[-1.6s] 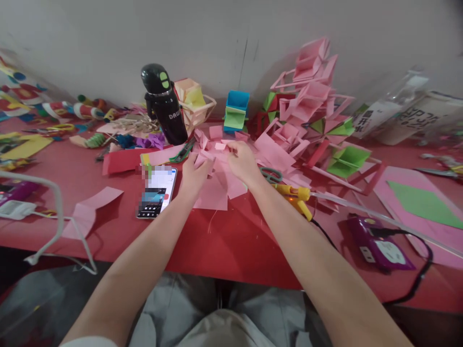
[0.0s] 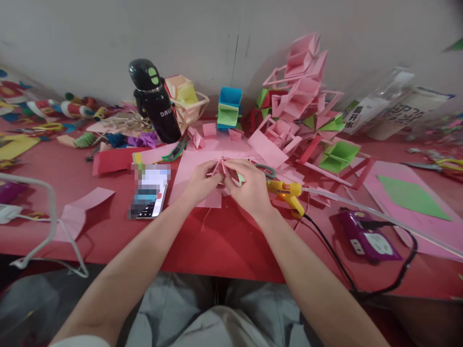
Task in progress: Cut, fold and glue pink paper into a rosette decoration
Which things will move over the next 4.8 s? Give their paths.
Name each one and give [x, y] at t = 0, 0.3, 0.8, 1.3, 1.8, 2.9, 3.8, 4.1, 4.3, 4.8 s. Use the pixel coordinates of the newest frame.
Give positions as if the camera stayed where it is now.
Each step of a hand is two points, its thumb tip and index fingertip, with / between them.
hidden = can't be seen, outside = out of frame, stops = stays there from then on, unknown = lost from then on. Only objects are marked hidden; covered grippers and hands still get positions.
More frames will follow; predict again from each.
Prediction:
pink paper rosette: [217, 170] [219, 169] [217, 170] [218, 170] [220, 172] [222, 178] [221, 174] [216, 176] stops
left hand: [223, 177]/[228, 172] [221, 168]/[222, 171] [218, 158]/[221, 160] [220, 161]/[220, 162] [222, 166]/[219, 163] unknown
right hand: [229, 175]/[220, 165] [228, 177]/[218, 164] [223, 183]/[216, 167] [226, 185]/[221, 175] [229, 182]/[226, 178] [230, 175]/[229, 167] [228, 173]/[229, 173] [219, 178]/[219, 179] [219, 179]/[217, 180] [224, 175]/[220, 176]

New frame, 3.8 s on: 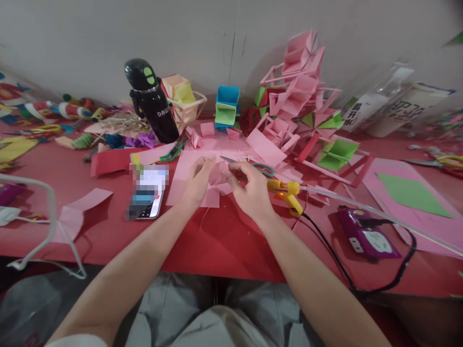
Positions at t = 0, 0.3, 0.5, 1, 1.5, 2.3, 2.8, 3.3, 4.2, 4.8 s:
left hand: [215, 157]/[214, 171] [210, 160]/[209, 164] [208, 162]/[207, 163] [206, 157]/[211, 164] [228, 176]/[224, 180] [223, 173]/[220, 178] [226, 171]/[225, 168] [225, 168]/[221, 170] [219, 169]/[214, 166] [224, 178]/[222, 166]
right hand: [225, 172]/[225, 173] [215, 177]/[216, 179] [216, 179]/[214, 179] [221, 175]/[217, 175] [225, 181]/[221, 184] [225, 176]/[225, 180] [229, 170]/[228, 173] [227, 168]/[226, 168] [224, 187]/[226, 189] [280, 206]/[295, 199]

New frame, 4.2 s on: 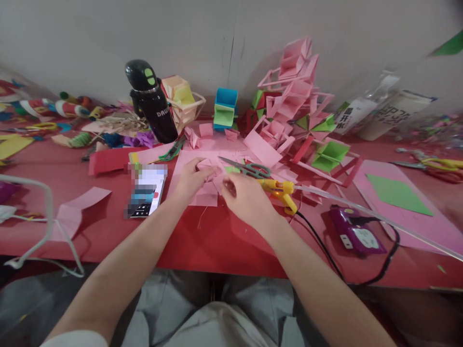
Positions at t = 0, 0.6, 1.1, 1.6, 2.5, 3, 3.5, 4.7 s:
yellow hot glue gun: [280, 188] [277, 189] [264, 177] [258, 180] [256, 181] [264, 183] [283, 190] [280, 189]
left hand: [217, 169]/[212, 166] [222, 178]/[220, 165] [220, 179]/[222, 169] [220, 179]/[223, 169] [216, 173]/[216, 162] [212, 167]/[210, 156] unknown
right hand: [222, 186]/[224, 187] [276, 205]/[290, 198] [255, 187]/[253, 182] [249, 187]/[249, 192] [247, 189]/[251, 199] [256, 190]/[253, 181] [273, 204]/[280, 195] [191, 136]/[190, 142]

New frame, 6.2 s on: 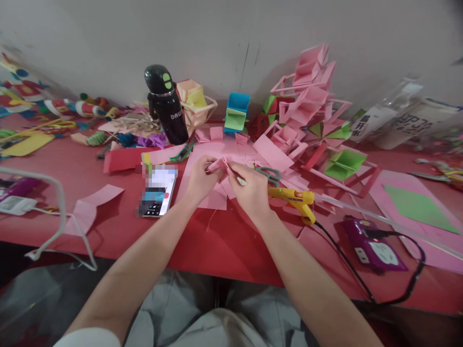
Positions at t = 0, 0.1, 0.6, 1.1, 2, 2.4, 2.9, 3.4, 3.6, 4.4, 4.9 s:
pink paper rosette: [216, 167] [216, 167] [221, 165] [222, 162] [226, 169] [226, 169] [226, 171] [224, 173] [223, 174] [227, 176] [227, 176]
left hand: [221, 171]/[220, 165] [221, 172]/[220, 165] [226, 163]/[222, 162] [223, 165]/[221, 158] [225, 169]/[226, 163] [226, 169]/[227, 164] [230, 169]/[228, 164] [228, 166]/[228, 168] [225, 166]/[224, 169] [230, 173]/[229, 177] [228, 171]/[225, 175]
right hand: [232, 172]/[224, 167] [232, 172]/[223, 166] [222, 180]/[218, 170] [229, 172]/[225, 167] [234, 167]/[231, 165] [237, 167]/[231, 163] [237, 168]/[231, 164] [229, 170]/[227, 166] [228, 172]/[226, 173] [233, 176]/[231, 180] [232, 173]/[227, 170]

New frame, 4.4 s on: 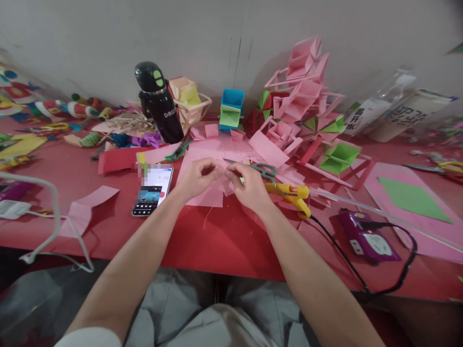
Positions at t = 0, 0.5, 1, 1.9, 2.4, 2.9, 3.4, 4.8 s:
yellow hot glue gun: [293, 194] [293, 194] [293, 194] [290, 193] [271, 176] [261, 180] [260, 180] [286, 187]
left hand: [224, 170]/[223, 173] [222, 168]/[220, 172] [220, 165]/[218, 167] [229, 175]/[222, 168] [226, 184]/[227, 171] [230, 180]/[231, 171] [230, 182]/[231, 171] [218, 172]/[219, 162]
right hand: [227, 172]/[226, 177] [227, 170]/[222, 167] [227, 169]/[229, 163] [285, 206]/[296, 201] [258, 183]/[259, 186] [250, 188]/[249, 190] [250, 189]/[250, 189] [280, 201]/[288, 195]

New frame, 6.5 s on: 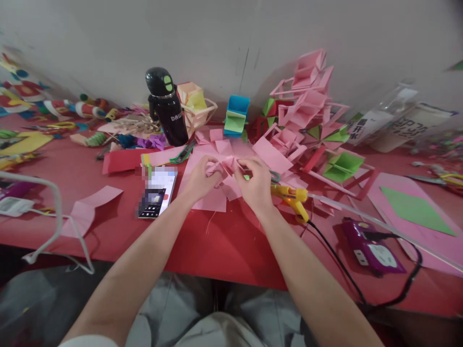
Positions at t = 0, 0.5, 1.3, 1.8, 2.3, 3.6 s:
pink paper rosette: [218, 171] [218, 172] [220, 170] [229, 175] [229, 176] [221, 178]
left hand: [219, 174]/[219, 165] [218, 176]/[220, 166] [220, 170]/[222, 161] [229, 178]/[233, 165] [231, 180]/[232, 167] [218, 169]/[220, 163]
right hand: [238, 166]/[235, 167] [229, 172]/[223, 170] [228, 177]/[225, 181] [242, 174]/[238, 173] [241, 174]/[236, 174] [225, 183]/[229, 186]

